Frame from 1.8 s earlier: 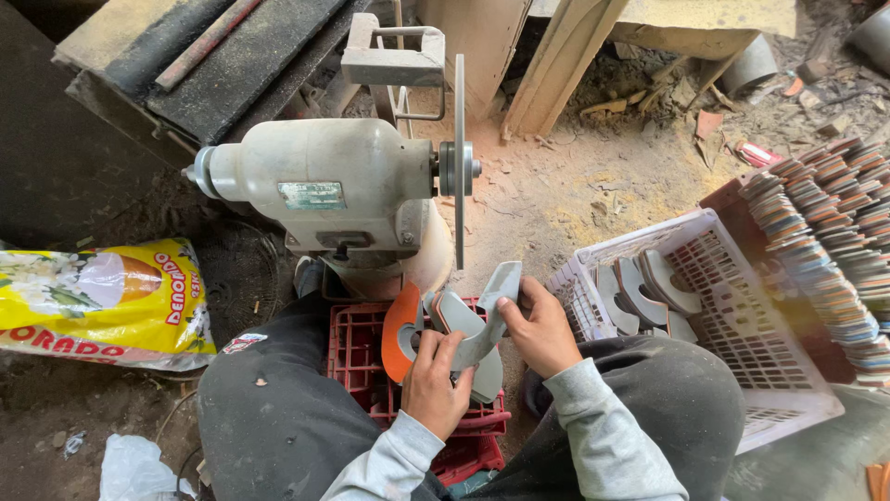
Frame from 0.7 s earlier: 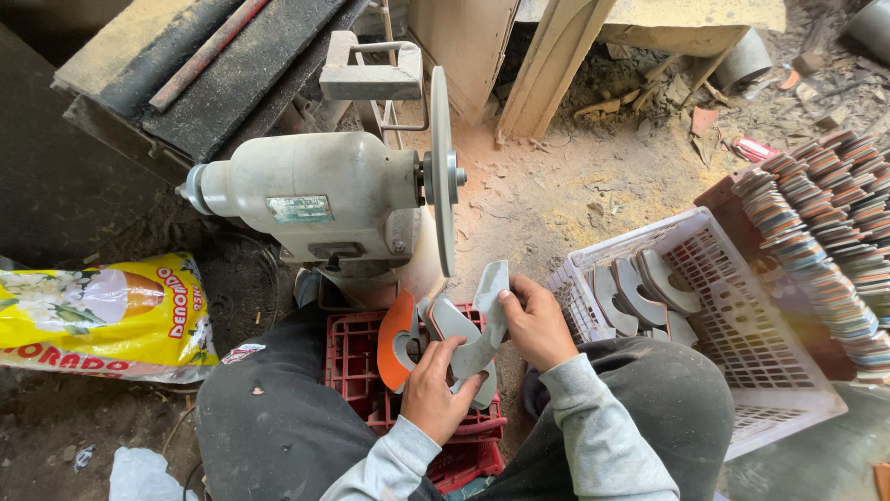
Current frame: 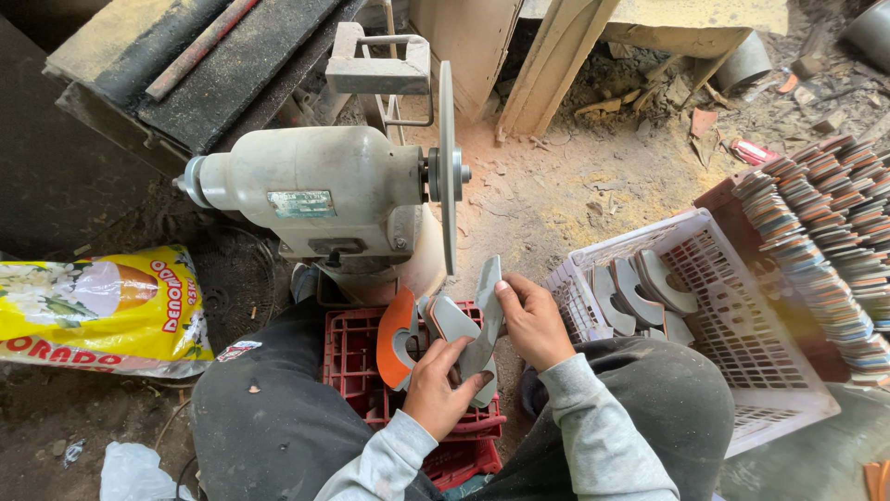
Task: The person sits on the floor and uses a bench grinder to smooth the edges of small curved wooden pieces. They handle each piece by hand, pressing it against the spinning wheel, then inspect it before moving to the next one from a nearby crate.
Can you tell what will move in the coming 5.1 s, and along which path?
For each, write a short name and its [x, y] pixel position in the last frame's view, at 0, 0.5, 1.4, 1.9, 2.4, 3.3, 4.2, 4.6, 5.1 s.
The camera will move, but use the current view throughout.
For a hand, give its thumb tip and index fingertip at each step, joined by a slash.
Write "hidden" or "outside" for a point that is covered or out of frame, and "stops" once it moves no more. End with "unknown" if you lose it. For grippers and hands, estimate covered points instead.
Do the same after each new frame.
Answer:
gray curved wooden piece: [488, 321] [482, 290] [456, 256] [477, 304] [460, 263] [462, 253] [466, 305] [468, 256] [463, 261]
left hand: [485, 380]/[472, 340] [492, 352]/[484, 323] [469, 293]/[471, 294] [464, 356]/[454, 322] [473, 309]/[474, 290] [472, 301]/[476, 293] [471, 362]/[456, 333] [478, 308]/[478, 297] [472, 303]/[476, 305]
right hand: [499, 285]/[489, 290] [506, 272]/[491, 259] [477, 256]/[460, 216] [505, 302]/[487, 300] [482, 254]/[461, 223] [483, 258]/[462, 223] [489, 312]/[471, 303] [484, 266]/[470, 241] [479, 269]/[460, 234]

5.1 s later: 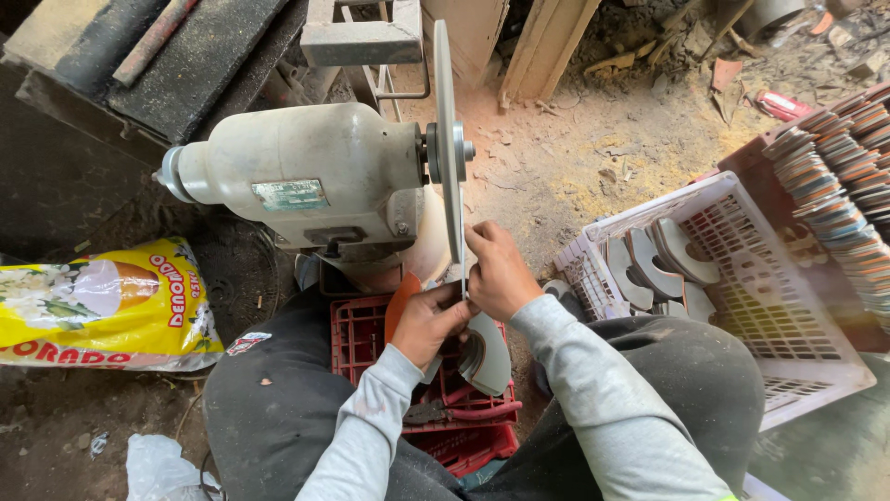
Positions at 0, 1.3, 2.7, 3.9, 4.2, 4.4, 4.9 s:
gray curved wooden piece: [463, 257] [463, 238] [462, 250] [463, 256] [468, 282] [471, 287] [461, 254]
left hand: [475, 303]/[479, 304] [471, 286]/[480, 283] [469, 299]/[480, 295] [466, 299]/[478, 297] [477, 347]/[466, 316] [481, 346]/[458, 308] [469, 290]/[478, 290]
right hand: [482, 265]/[459, 227] [493, 250]/[465, 209] [488, 250]/[462, 223] [480, 244]/[460, 222] [486, 288]/[479, 283] [505, 289]/[487, 285] [482, 243]/[461, 219]

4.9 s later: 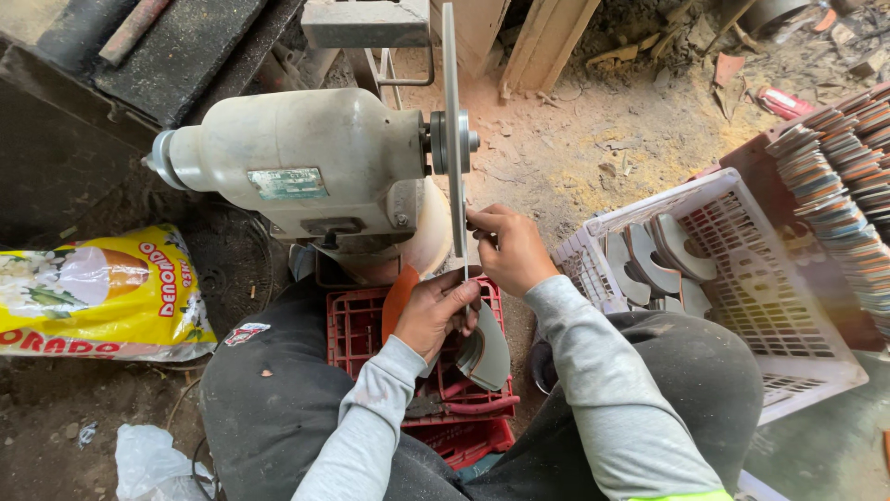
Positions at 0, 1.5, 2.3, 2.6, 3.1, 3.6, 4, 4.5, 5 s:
gray curved wooden piece: [464, 248] [518, 303] [470, 247] [469, 244] [482, 291] [468, 255] [470, 280] [471, 252] [470, 260]
left hand: [473, 285]/[481, 285] [469, 338]/[436, 281] [479, 292]/[482, 278] [478, 289]/[483, 277] [473, 349]/[465, 311] [480, 312]/[481, 286] [483, 340]/[482, 309] [480, 306]/[484, 285] [479, 312]/[485, 305]
right hand: [486, 236]/[466, 211] [518, 303]/[511, 293] [492, 237]/[474, 210] [495, 237]/[472, 210] [513, 293]/[485, 277] [492, 240]/[469, 215] [491, 280]/[472, 255] [489, 242]/[472, 220] [489, 257]/[467, 226]

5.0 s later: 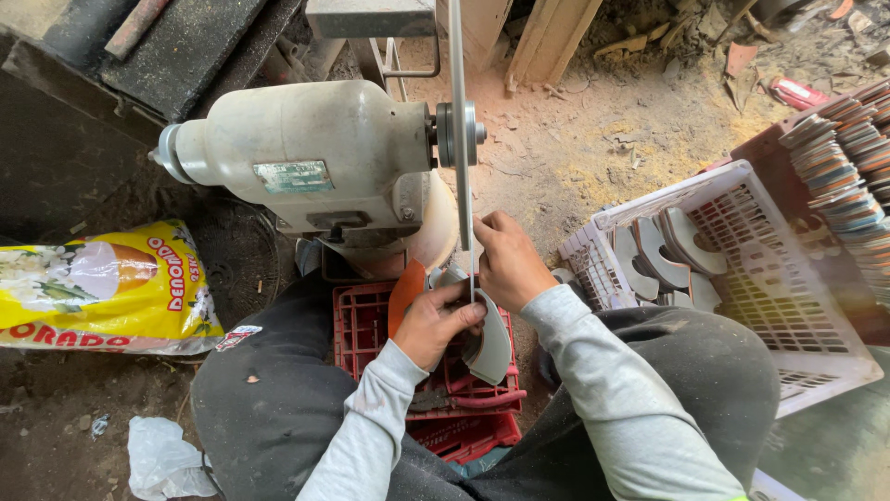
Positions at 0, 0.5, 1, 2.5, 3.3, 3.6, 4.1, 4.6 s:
gray curved wooden piece: [471, 257] [448, 390] [398, 363] [505, 332] [492, 273] [487, 342] [374, 332] [397, 325]
left hand: [481, 310]/[487, 303] [454, 395]/[437, 358] [417, 373]/[398, 341] [478, 373]/[468, 331] [477, 324]/[485, 307] [458, 384]/[451, 341] [387, 366]/[367, 340] [412, 355]/[391, 331]
right hand: [491, 255]/[469, 223] [533, 320]/[534, 318] [495, 319]/[504, 315] [528, 314]/[502, 302] [492, 272]/[472, 237] [520, 331]/[492, 313] [513, 304]/[522, 298] [495, 317]/[504, 305]

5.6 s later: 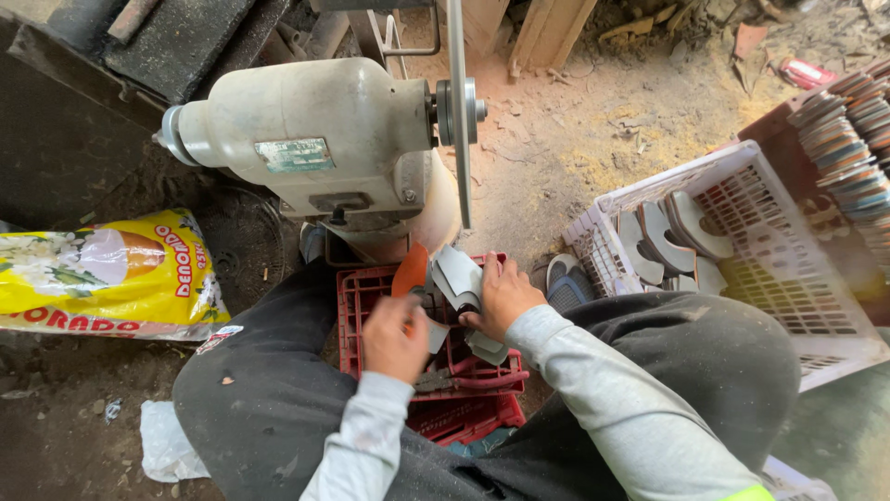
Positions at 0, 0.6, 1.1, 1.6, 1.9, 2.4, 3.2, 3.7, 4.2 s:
orange curved wooden piece: [406, 283] [394, 293] [461, 339] [515, 236] [502, 229] [476, 209] [490, 246] [487, 251] [471, 205]
left hand: [422, 310]/[416, 300] [397, 309]/[382, 303] [446, 356]/[450, 321] [518, 339]/[499, 286] [509, 313]/[501, 286] [482, 265]/[487, 257] [486, 311]/[482, 280] [478, 315]/[472, 280] [478, 259]/[481, 260]
right hand: [465, 321]/[496, 253] [472, 314]/[504, 251] [472, 344]/[468, 331] [518, 270]/[537, 258] [496, 263]/[516, 255] [491, 220]/[477, 180] [519, 243]/[494, 215] [523, 253]/[489, 225] [495, 205]/[471, 166]

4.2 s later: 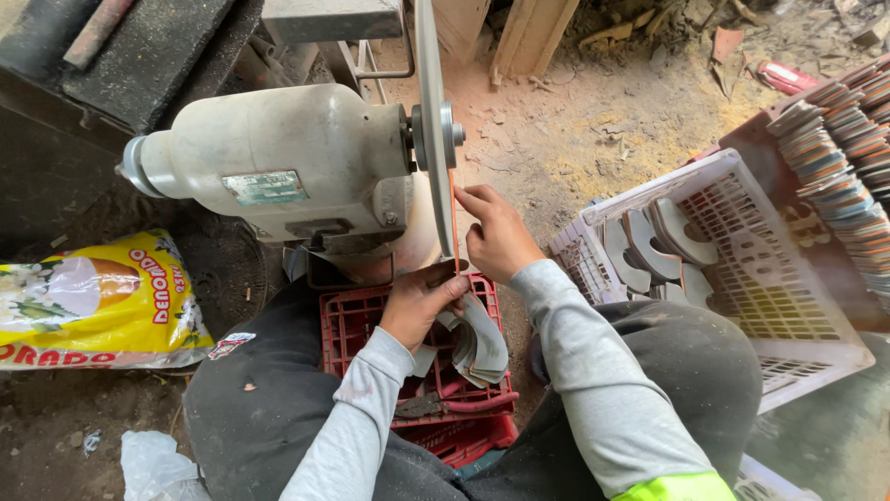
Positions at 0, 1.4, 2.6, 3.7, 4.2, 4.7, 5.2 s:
orange curved wooden piece: [455, 230] [479, 298] [467, 264] [460, 246] [469, 276] [455, 235] [472, 277]
left hand: [464, 282]/[468, 281] [466, 359]/[455, 325] [477, 331]/[478, 308] [483, 301]/[480, 270] [493, 339]/[480, 299] [475, 292]/[473, 266] [498, 343]/[468, 296]
right hand: [480, 226]/[455, 187] [516, 302]/[481, 286] [484, 286]/[467, 238] [487, 258]/[463, 217] [506, 275]/[468, 257] [483, 242]/[455, 206] [509, 272]/[477, 258]

